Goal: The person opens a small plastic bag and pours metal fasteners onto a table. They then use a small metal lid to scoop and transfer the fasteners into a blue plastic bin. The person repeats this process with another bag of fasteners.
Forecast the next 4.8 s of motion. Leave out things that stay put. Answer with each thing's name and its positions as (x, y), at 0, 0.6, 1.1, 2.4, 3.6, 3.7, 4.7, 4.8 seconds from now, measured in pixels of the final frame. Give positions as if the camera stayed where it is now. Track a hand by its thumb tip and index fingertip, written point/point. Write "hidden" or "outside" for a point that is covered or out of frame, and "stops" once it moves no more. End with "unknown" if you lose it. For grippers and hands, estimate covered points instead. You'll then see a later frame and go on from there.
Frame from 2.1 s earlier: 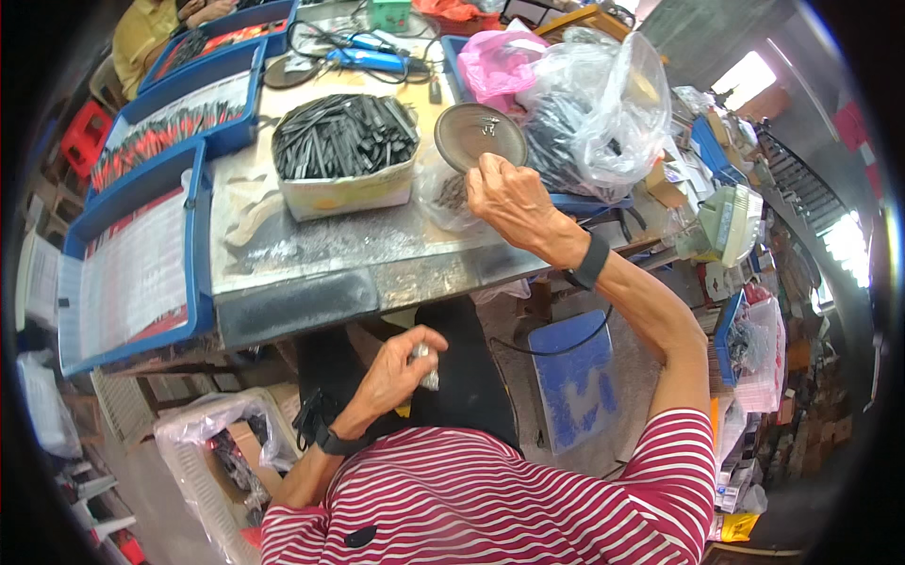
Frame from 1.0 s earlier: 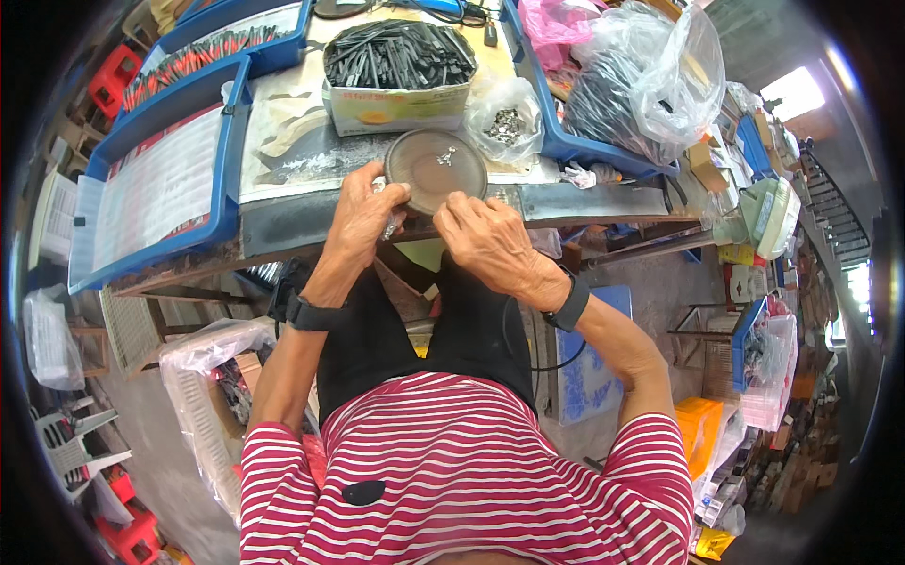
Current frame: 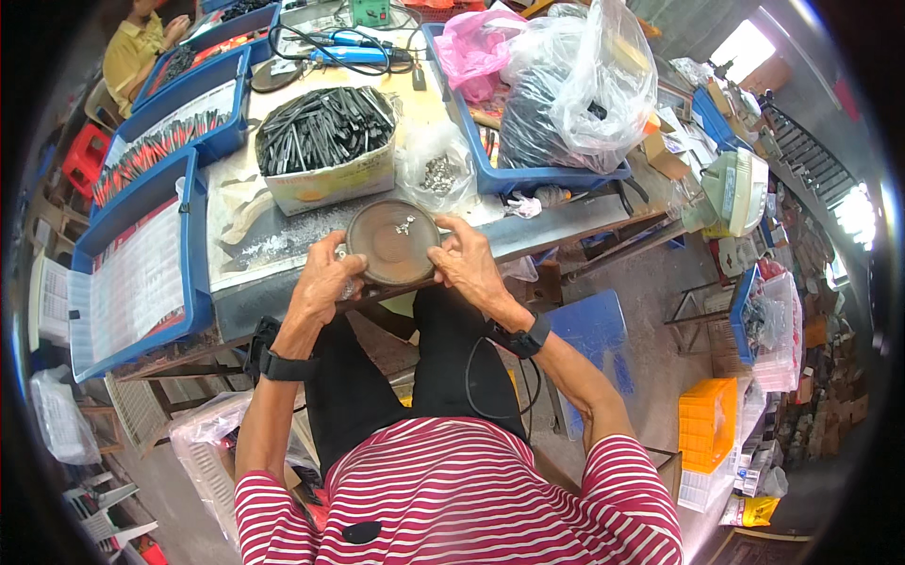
round metal lid: (393, 242) (405, 239) (405, 238) (404, 239) (452, 209) (457, 211) (517, 247) (517, 249)
small plastic bag of fasteners: (346, 280) (359, 275) (359, 276) (338, 284) (378, 253) (380, 247) hidden hidden
left hand: (365, 257)/(363, 241) (375, 255)/(365, 235) (372, 252)/(362, 232) (355, 252)/(351, 253) (403, 227)/(393, 210) (405, 221)/(396, 204) (446, 75)/(441, 73) (441, 56)/(437, 57)
right hand: (431, 251)/(436, 221) (447, 243)/(444, 217) (447, 235)/(442, 210) (448, 224)/(436, 198) (482, 213)/(483, 183) (488, 214)/(488, 185) (551, 250)/(544, 221) (551, 251)/(543, 222)

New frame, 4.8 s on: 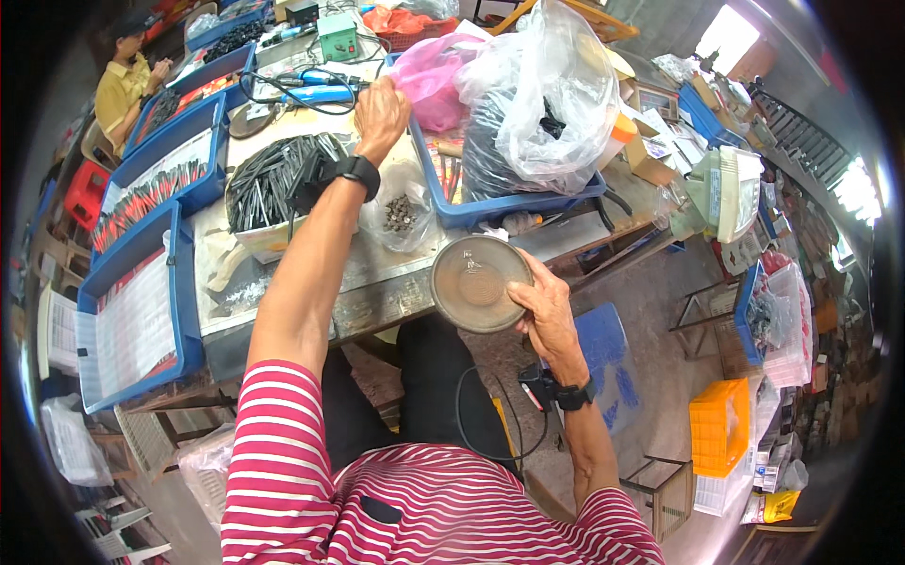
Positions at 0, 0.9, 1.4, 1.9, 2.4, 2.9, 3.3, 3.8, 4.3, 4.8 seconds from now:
round metal lid: (481, 284) (493, 281) (519, 277) (484, 263) (379, 270) (370, 282) stops
small plastic bag of fasteners: hidden hidden hidden (405, 310) (331, 322) (324, 329) (323, 330) (319, 329) stops
pink plastic bag: (433, 79) (449, 115) (442, 106) (408, 85) stops
large clear bag of black parts: (540, 116) (540, 116) (540, 116) (540, 116) (540, 116) (542, 113) (518, 103) (439, 93) (420, 97) (411, 100)
left hand: (397, 90)/(395, 91) (470, 212)/(481, 196) (440, 191)/(443, 175) (432, 248)/(443, 250) (342, 269)/(356, 270) (336, 280)/(340, 287) (337, 285)/(347, 283) (334, 283)/(343, 281) stops
right hand: (514, 285)/(509, 253) (525, 284)/(519, 250) (549, 279)/(542, 245) (520, 257)/(512, 221) (545, 210)/(570, 191) (567, 137)/(596, 114) (538, 122)/(535, 106) (473, 101)/(467, 84) (452, 109)/(444, 95) (445, 105)/(439, 95)

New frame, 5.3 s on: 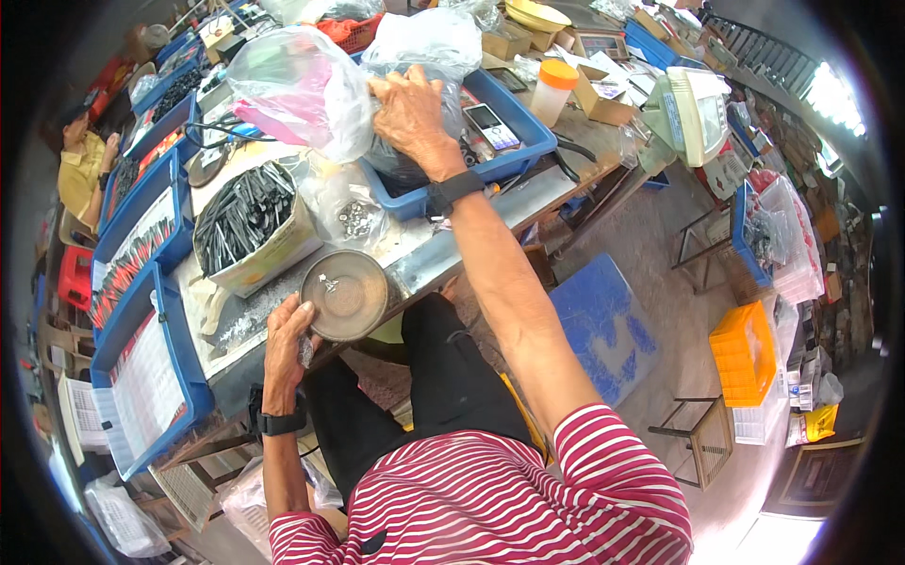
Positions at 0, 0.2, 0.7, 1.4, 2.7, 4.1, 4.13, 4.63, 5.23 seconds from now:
round metal lid: (345, 295) (346, 294) (349, 294) (349, 295) (365, 280) (451, 160) (452, 160) (438, 147) (396, 212)
small plastic bag of fasteners: (305, 349) (307, 349) (311, 348) (311, 349) (330, 346) (321, 373) (321, 373) (322, 389) (325, 363)
large clear bag of black parts: (342, 107) (348, 105) (438, 83) (442, 78) (471, 77) stops
left hand: (308, 305)/(309, 292) (310, 304)/(318, 297) (312, 301)/(322, 293) (313, 302)/(323, 298) (327, 292)/(341, 285) (318, 329)/(331, 320) (318, 329)/(332, 320) (321, 349)/(333, 338) (314, 363)/(311, 321)
right hand: (380, 103)/(367, 91) (388, 100)/(385, 89) (469, 90)/(471, 93) (476, 63)/(475, 69) (533, 146)/(538, 130) (479, 160)/(486, 127) (479, 158)/(487, 124) (462, 131)/(457, 102) (438, 216)/(433, 164)

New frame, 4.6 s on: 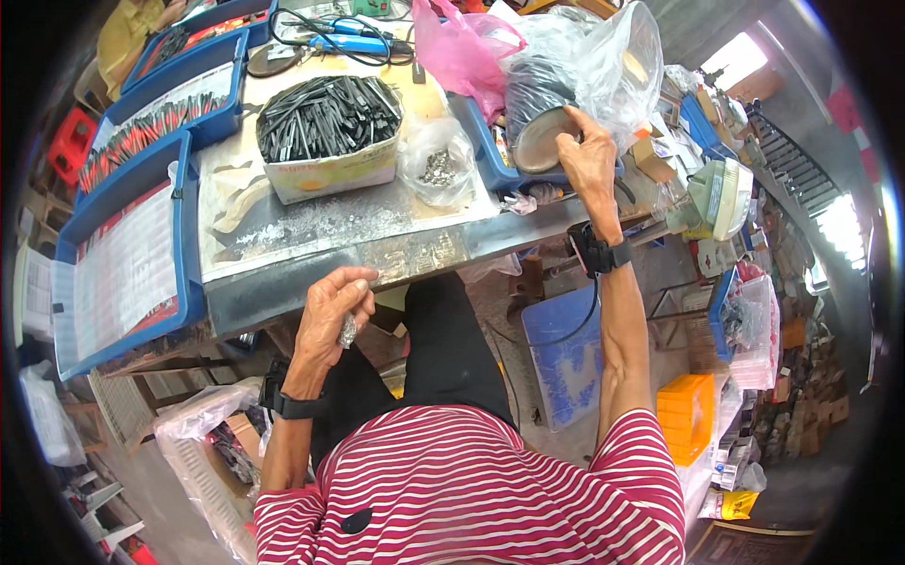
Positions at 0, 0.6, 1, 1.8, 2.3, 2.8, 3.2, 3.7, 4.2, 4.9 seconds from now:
round metal lid: (547, 140) (500, 176) (404, 226) stops
small plastic bag of fasteners: (348, 328) (364, 300) (349, 263) hidden hidden hidden (374, 218) (403, 218) (407, 216) (418, 209)
left hand: (364, 284)/(375, 277) (357, 296)/(360, 251) (357, 264)/(332, 225) (348, 216)/(352, 207) (348, 209)/(343, 207) (406, 194)/(401, 192) (373, 198)/(376, 179) (408, 223)/(386, 180) (410, 216)/(391, 185) (411, 218)/(400, 189)
right hand: (568, 136)/(569, 110) (529, 197)/(538, 152) (428, 231)/(442, 200) (443, 244)/(450, 210) (441, 245)/(448, 210) (442, 231)/(444, 204) (449, 227)/(449, 210) (445, 208)/(434, 196) (415, 209)/(412, 193) (431, 196)/(423, 200)

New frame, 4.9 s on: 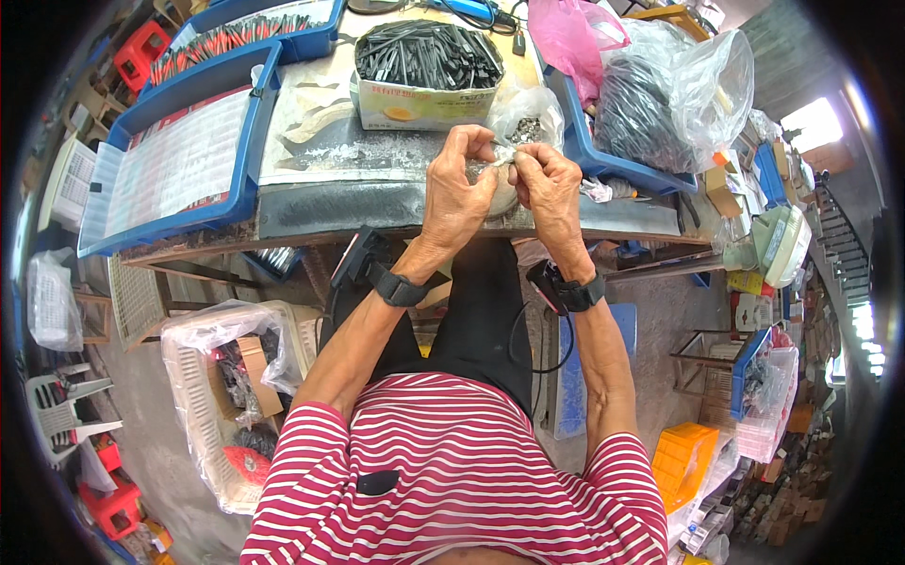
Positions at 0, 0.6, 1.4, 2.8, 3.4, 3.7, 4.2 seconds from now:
left hand: (493, 169)/(490, 137) (497, 154)/(491, 144) (483, 152)/(487, 158) (480, 157)/(482, 171) (477, 160)/(478, 168) (491, 182)/(479, 159) (490, 173)/(487, 166)

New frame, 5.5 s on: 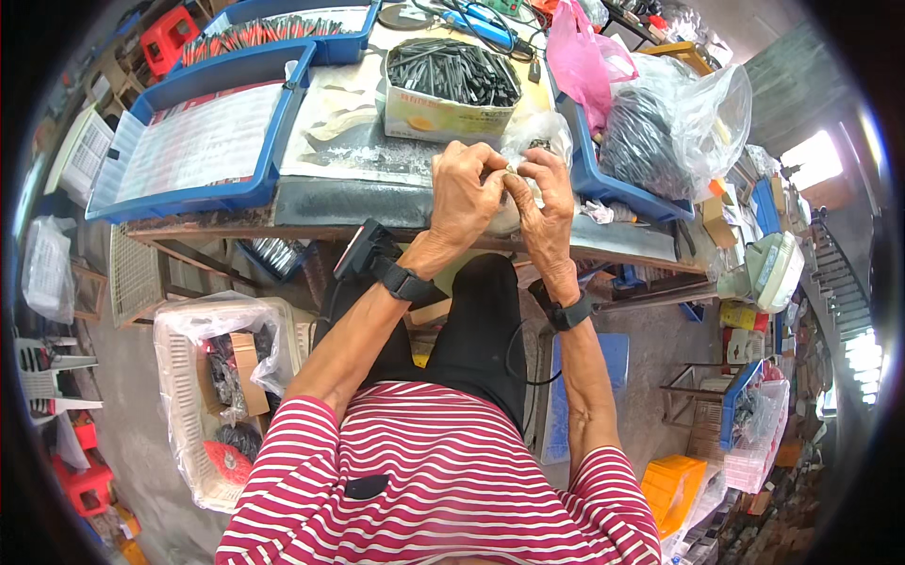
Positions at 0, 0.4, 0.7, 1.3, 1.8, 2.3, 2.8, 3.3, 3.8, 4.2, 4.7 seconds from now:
small plastic bag of fasteners: (508, 185) (509, 191) (513, 195) (522, 216) (486, 217) (485, 251) (471, 238) (473, 249) (470, 265) (478, 276) (466, 252)
rubber band: hidden hidden hidden (531, 198) (490, 212) (498, 224) (487, 224) (488, 230) (505, 223) (538, 217) (622, 229)
left hand: (502, 174)/(499, 170) (501, 184)/(499, 176) (499, 195)/(504, 182) (517, 211)/(514, 201) (481, 193)/(484, 198) (486, 241)/(492, 236) (475, 222)/(472, 215) (481, 240)/(483, 226) (482, 251)/(499, 245) (485, 258)/(496, 246) (472, 230)/(479, 226)
right hand: (511, 178)/(523, 169) (520, 174)/(521, 178) (526, 179)/(520, 185) (540, 192)/(519, 180) (496, 222)/(483, 213) (516, 217)/(505, 210) (495, 228)/(492, 232) (499, 212)/(499, 208) (508, 220)/(506, 216) (547, 217)/(546, 215) (628, 224)/(629, 224)

